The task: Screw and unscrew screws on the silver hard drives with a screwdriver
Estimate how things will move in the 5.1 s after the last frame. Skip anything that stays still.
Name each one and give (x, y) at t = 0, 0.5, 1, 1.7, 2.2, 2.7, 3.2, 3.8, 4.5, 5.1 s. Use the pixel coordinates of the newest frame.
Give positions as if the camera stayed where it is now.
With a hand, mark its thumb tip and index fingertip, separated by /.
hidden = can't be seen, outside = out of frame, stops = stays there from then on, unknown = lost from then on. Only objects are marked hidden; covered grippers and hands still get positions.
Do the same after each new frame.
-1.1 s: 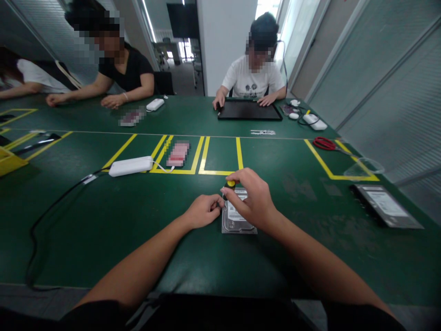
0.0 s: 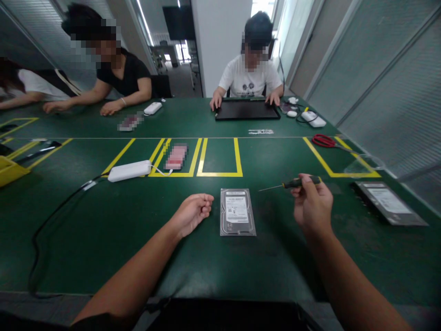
black and yellow screwdriver: (288, 185) (277, 192) (283, 190) (286, 189) (291, 188) (299, 186) (299, 187) (298, 188) stops
left hand: (209, 206)/(213, 200) (219, 197)/(216, 202) (239, 215)/(238, 215) (251, 211)/(255, 213) (251, 207)/(257, 207) (255, 207)/(261, 207) (252, 209)/(258, 210) (253, 207)/(255, 208) (256, 210)/(253, 211) (256, 212)/(252, 213)
right hand: (305, 177)/(302, 177) (289, 182)/(286, 184) (297, 180)/(293, 182) (300, 179)/(296, 181) (308, 179)/(303, 180) (319, 178)/(313, 179) (319, 178)/(313, 179) (317, 177)/(312, 180) (315, 178)/(310, 180) (314, 179)/(309, 180)

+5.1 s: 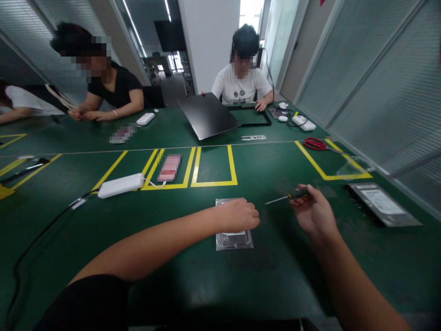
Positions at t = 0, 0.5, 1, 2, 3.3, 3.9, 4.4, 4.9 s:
left hand: (252, 222)/(249, 223) (252, 223)/(248, 224) (248, 221)/(249, 224) (242, 219)/(247, 222) (246, 220)/(249, 222) (244, 222)/(251, 218) (184, 173)/(170, 162) (181, 167)/(168, 159)

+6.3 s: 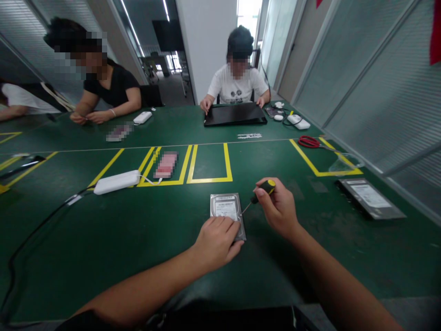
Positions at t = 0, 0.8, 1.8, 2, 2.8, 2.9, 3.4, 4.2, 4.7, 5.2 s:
black and yellow screwdriver: (256, 198) (254, 201) (252, 201) (250, 202) (243, 200) (244, 200) (243, 203) (243, 205) (246, 204) (246, 205)
left hand: (241, 242)/(240, 227) (242, 242)/(241, 221) (242, 242)/(243, 218) (242, 242)/(242, 218) (237, 244)/(242, 222) (237, 245)/(241, 222) (236, 245)/(241, 223) (234, 248)/(240, 228) (230, 246)/(237, 231) (230, 245)/(235, 233)
right hand: (258, 191)/(258, 186) (256, 196)/(257, 190) (251, 199)/(251, 192) (249, 202)/(249, 189) (248, 196)/(246, 187) (249, 196)/(247, 186) (248, 199)/(248, 192) (246, 200)/(246, 191) (250, 195)/(249, 187) (250, 196)/(248, 188)

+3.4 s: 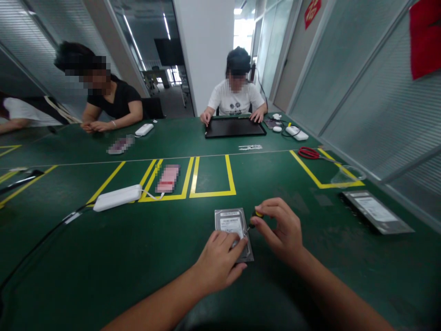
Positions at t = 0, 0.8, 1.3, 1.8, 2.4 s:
left hand: (244, 267)/(248, 241) (242, 270)/(247, 247) (238, 268)/(244, 251) stops

